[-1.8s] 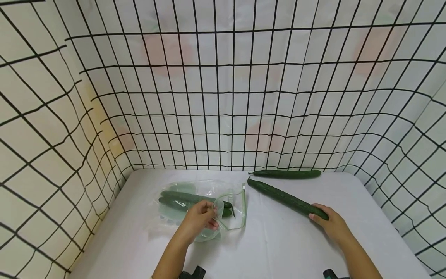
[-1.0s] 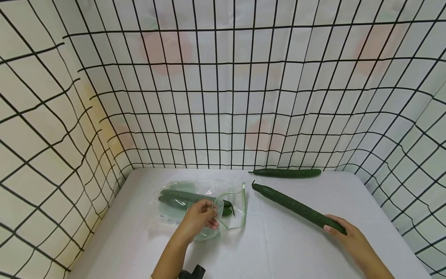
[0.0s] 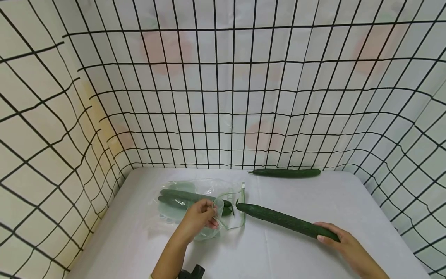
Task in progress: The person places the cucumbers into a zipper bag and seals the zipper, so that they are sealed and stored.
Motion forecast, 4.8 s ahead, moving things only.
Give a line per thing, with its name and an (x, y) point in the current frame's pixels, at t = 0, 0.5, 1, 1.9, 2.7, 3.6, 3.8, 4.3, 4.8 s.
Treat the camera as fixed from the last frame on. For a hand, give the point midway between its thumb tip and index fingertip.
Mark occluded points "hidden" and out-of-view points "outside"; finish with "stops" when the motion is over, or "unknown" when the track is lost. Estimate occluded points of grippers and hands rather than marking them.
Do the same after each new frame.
green cucumber: (288, 222) (279, 225) (269, 225) (249, 221) (234, 221) (219, 217) (220, 218) (221, 219) (214, 217)
right hand: (318, 228) (308, 228) (299, 227) (280, 221) (263, 219) (248, 216) (247, 218) (251, 221) (244, 218)

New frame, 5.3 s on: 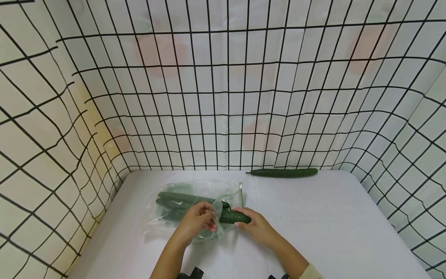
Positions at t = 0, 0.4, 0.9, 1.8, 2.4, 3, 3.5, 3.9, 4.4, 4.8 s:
green cucumber: (206, 216) (199, 215) (196, 217) (190, 218) stops
right hand: (236, 215) (229, 213) (234, 218) (231, 223) (234, 223) (250, 206) (265, 190) (275, 180) (284, 174) (286, 172)

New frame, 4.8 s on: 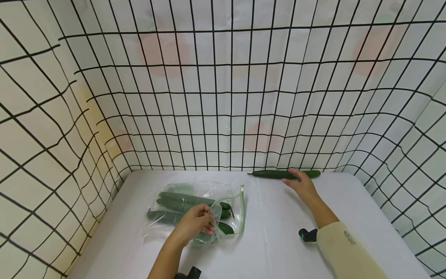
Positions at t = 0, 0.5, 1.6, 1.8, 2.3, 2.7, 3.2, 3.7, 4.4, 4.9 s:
green cucumber: (286, 174) (286, 174) (282, 178) (285, 179) (286, 184) (291, 190) (297, 197) (297, 207) (293, 216) (286, 222)
right hand: (288, 173) (290, 172) (301, 182) (305, 185) (306, 190) (312, 198) (317, 208) (320, 219) (315, 227) (309, 231)

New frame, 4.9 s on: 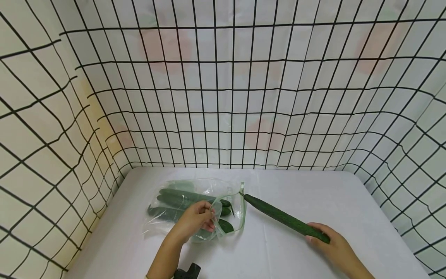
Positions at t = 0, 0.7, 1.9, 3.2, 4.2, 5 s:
green cucumber: (286, 219) (277, 222) (258, 221) (238, 217) (229, 215) (217, 213)
right hand: (309, 228) (300, 229) (283, 226) (263, 220) (258, 215) (247, 216)

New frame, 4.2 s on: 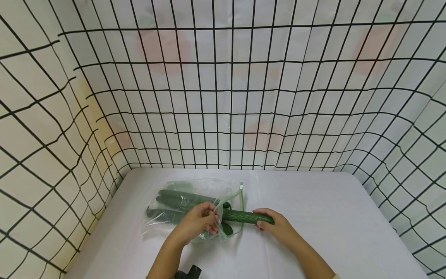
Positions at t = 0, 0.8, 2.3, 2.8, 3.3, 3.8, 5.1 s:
green cucumber: (228, 215) (216, 214) (201, 212) (193, 211) (188, 212) (188, 212) hidden
left hand: (222, 215) (222, 217) (223, 216) (223, 216) (223, 216) (222, 213) (204, 183)
right hand: (257, 216) (246, 217) (246, 217) (237, 216) (230, 215) (230, 219) (249, 195)

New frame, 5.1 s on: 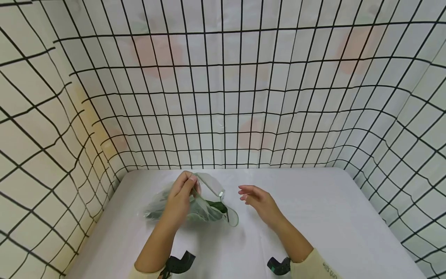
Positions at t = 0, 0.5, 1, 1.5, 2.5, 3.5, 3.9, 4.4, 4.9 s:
clear zipper bag with green print: (191, 204) (211, 198) (217, 195) (222, 188) (233, 187) (233, 188) stops
left hand: (199, 181) (198, 164) (192, 150) (189, 146) (204, 156) (246, 145) (259, 143) (260, 145) (248, 149)
right hand: (244, 192) (235, 184) (250, 180) (264, 147) (270, 139) (268, 140) (267, 141) stops

